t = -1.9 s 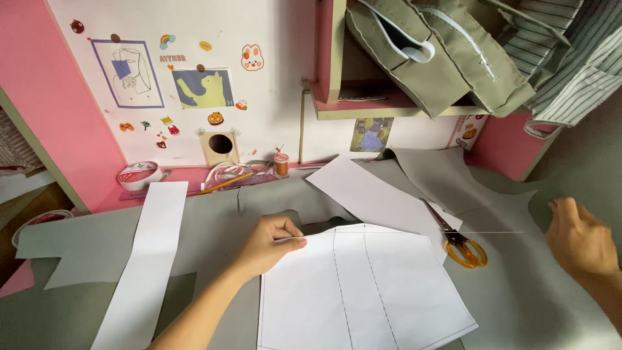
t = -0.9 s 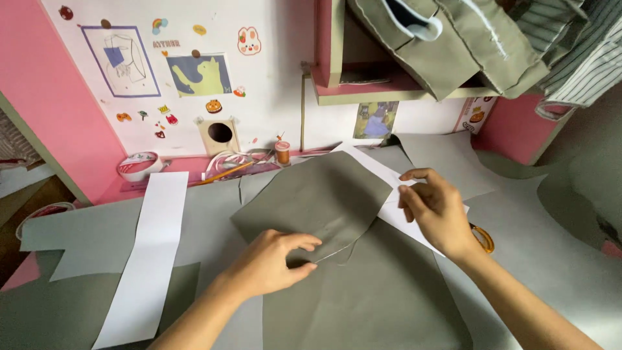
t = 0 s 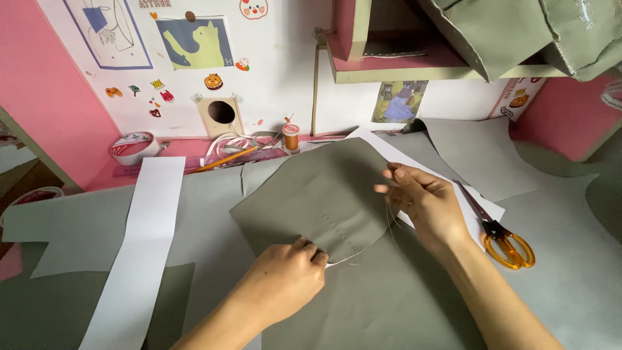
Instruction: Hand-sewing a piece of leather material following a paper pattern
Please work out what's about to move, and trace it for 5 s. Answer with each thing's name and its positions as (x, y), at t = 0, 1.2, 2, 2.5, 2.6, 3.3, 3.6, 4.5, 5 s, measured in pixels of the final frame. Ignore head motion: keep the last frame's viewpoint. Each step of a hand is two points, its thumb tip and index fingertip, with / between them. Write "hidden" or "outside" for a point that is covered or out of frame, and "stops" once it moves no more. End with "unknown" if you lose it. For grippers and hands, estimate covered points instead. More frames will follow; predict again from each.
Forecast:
olive leather piece backed with white paper pattern: (313, 202) (318, 176) (331, 181) (326, 195) (326, 201) (328, 203) (329, 209) stops
sewing needle with thread: (391, 173) (380, 193) (336, 222) (382, 198) (394, 189) (349, 207) (349, 211) (356, 201) (353, 202)
left hand: (300, 271)/(305, 274) (319, 216)/(323, 212) (323, 220)/(325, 217) (338, 241)/(338, 237) (343, 297)/(349, 279) (338, 291)/(354, 259) (310, 341)/(335, 284) (367, 272)/(350, 218) (312, 326)/(331, 284)
right hand: (397, 173)/(389, 173) (385, 188)/(375, 196) (347, 225)/(336, 237) (386, 198)/(378, 209) (400, 188)/(391, 197) (357, 216)/(362, 222) (357, 218)/(358, 222) (362, 212)/(364, 214) (361, 214)/(359, 211)

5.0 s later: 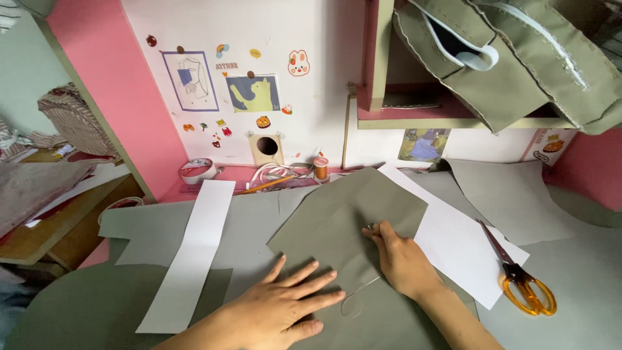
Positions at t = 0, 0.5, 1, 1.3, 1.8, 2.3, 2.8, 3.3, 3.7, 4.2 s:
olive leather piece backed with white paper pattern: (348, 231) (348, 229) (348, 231) (346, 233) (347, 226) (368, 207) (372, 212) (373, 213) (373, 214) (362, 216)
sewing needle with thread: (370, 227) (374, 226) (372, 226) (374, 226) (428, 201) (407, 206) (354, 238) (353, 242) (353, 242) (358, 247)
left hand: (320, 326)/(342, 295) (377, 280)/(375, 247) (323, 236)/(305, 209) (315, 268)/(304, 218) (330, 282)/(348, 270) (346, 236)/(347, 235) (347, 237)/(345, 236) (348, 243)/(347, 238) (347, 242)/(346, 240) (346, 255)/(352, 249)
right hand: (376, 239)/(375, 236) (375, 238)/(377, 236) (376, 237)/(377, 239) (376, 233)/(381, 239) (428, 208)/(425, 210) (409, 214)/(401, 215) (360, 241)/(353, 250) (358, 243)/(353, 255) (359, 244)/(354, 258) (361, 249)/(360, 268)

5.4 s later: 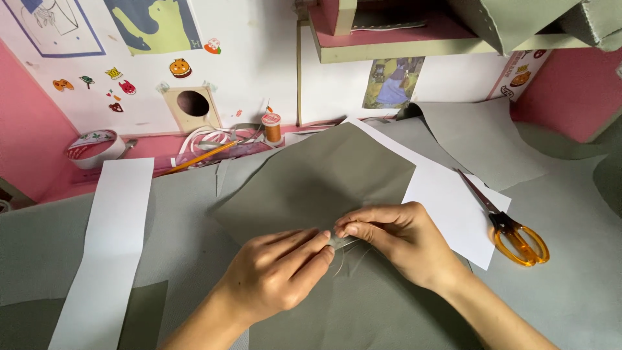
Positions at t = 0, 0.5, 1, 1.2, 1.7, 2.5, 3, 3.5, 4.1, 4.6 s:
olive leather piece backed with white paper pattern: (316, 190) (318, 188) (320, 194) (320, 189) (310, 194) (308, 180) (326, 174) (324, 184) (312, 204) (306, 192)
sewing needle with thread: (335, 231) (334, 236) (327, 242) (337, 227) (327, 230) (296, 210) (293, 204) (304, 220) (282, 211) (365, 143)
left hand: (324, 248)/(325, 252) (323, 248)/(325, 250) (323, 244)/(326, 249) (322, 240)/(325, 244) (319, 245)/(322, 248) (287, 211)/(290, 209) (286, 210)/(286, 208) (292, 219)/(296, 216) (284, 208)/(288, 206) (269, 194)/(269, 191)
right hand: (348, 229)/(337, 230) (345, 232)/(335, 236) (337, 241)/(326, 244) (347, 222)/(339, 228) (331, 231)/(326, 224) (328, 199)/(330, 166) (337, 243)/(343, 260) (342, 175)/(336, 160) (289, 211)/(285, 205) (370, 146)/(362, 142)

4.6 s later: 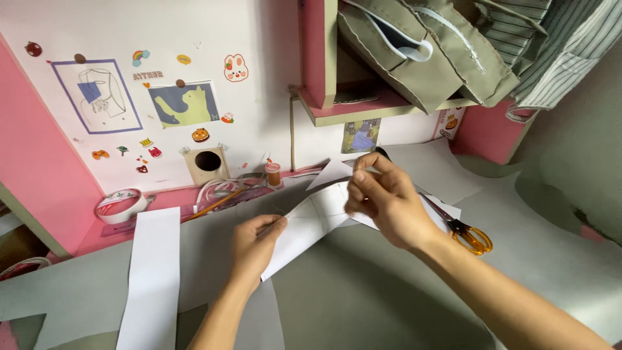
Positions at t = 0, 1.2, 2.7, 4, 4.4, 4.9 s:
olive leather piece backed with white paper pattern: (313, 216) (326, 215) (330, 203) (325, 203) (321, 210) (322, 219)
sewing needle with thread: (356, 172) (499, 181) (327, 236) (327, 229) (332, 236) (393, 183)
left hand: (286, 220)/(284, 219) (336, 266)/(343, 263) (319, 234)/(318, 236) (325, 240)/(328, 238) (325, 246)/(332, 245) (329, 264)/(330, 266)
right hand: (358, 173)/(353, 172) (510, 193)/(499, 188) (332, 238)/(327, 248) (331, 235)/(329, 251) (334, 234)/(330, 244) (398, 173)/(394, 181)

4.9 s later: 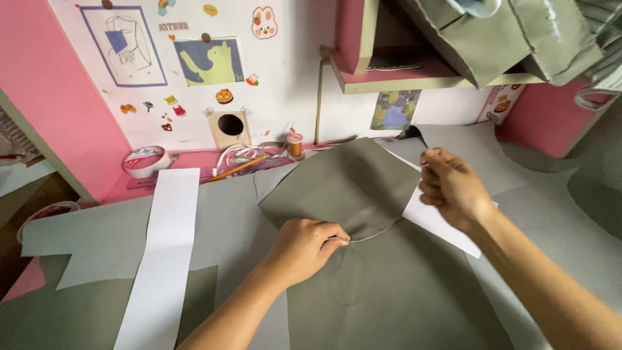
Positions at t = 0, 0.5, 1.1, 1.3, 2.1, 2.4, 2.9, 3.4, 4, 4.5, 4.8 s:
olive leather piece backed with white paper pattern: (340, 192) (343, 197) (348, 194) (346, 193) (341, 194) (341, 189) (348, 182) (347, 182) (348, 181) (348, 179) (342, 184)
sewing needle with thread: (424, 162) outside (511, 170) (389, 180) (385, 181) (387, 187) (344, 217) (342, 220) (342, 219) (344, 219) (366, 211)
left hand: (342, 240)/(343, 242) (346, 248)/(346, 252) (356, 247)/(357, 252) (354, 239)/(354, 250) (342, 263)/(338, 235) (333, 233)/(332, 237) (332, 217)/(336, 221) (335, 218)/(333, 215) (335, 220)/(336, 216) (337, 218)/(336, 221) (335, 228)/(337, 228)
right hand: (431, 151)/(425, 160) outside/(621, 192) (520, 181)/(506, 173) (388, 191)/(387, 179) (385, 183)/(384, 186) (390, 186)/(377, 186) (348, 220)/(346, 233) (348, 221)/(335, 232) (348, 222)/(337, 232) (350, 222)/(340, 235) (368, 214)/(355, 199)

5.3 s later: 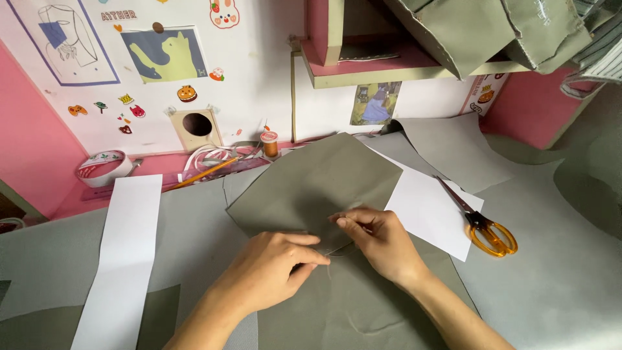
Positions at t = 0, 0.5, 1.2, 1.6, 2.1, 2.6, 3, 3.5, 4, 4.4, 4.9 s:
olive leather piece backed with white paper pattern: (315, 194) (315, 195) (317, 195) (317, 193) (318, 188) (319, 187) (314, 188) (310, 187) (343, 197) (332, 188) (303, 147)
sewing needle with thread: (334, 218) (323, 240) (322, 245) (322, 243) (323, 237) (321, 240) (316, 242) (313, 228) (306, 218) (374, 187) (567, 189)
left hand: (311, 261)/(327, 262) (312, 260)/(323, 258) (308, 260)/(314, 258) (304, 253)/(311, 253) (313, 237)/(315, 236) (312, 230)/(312, 228) (305, 228)/(306, 228) (296, 219)/(302, 218) (302, 217)/(310, 215) (263, 194)/(265, 193) (221, 172)/(223, 164)
right hand: (340, 220)/(329, 222) (328, 234)/(321, 240) (327, 240)/(319, 241) (326, 239)/(319, 240) (327, 230)/(325, 243) (339, 216)/(339, 213) (430, 112)/(414, 104) (330, 225)/(318, 205) (323, 219)/(309, 223) (379, 187)/(378, 191) (571, 195)/(567, 204)

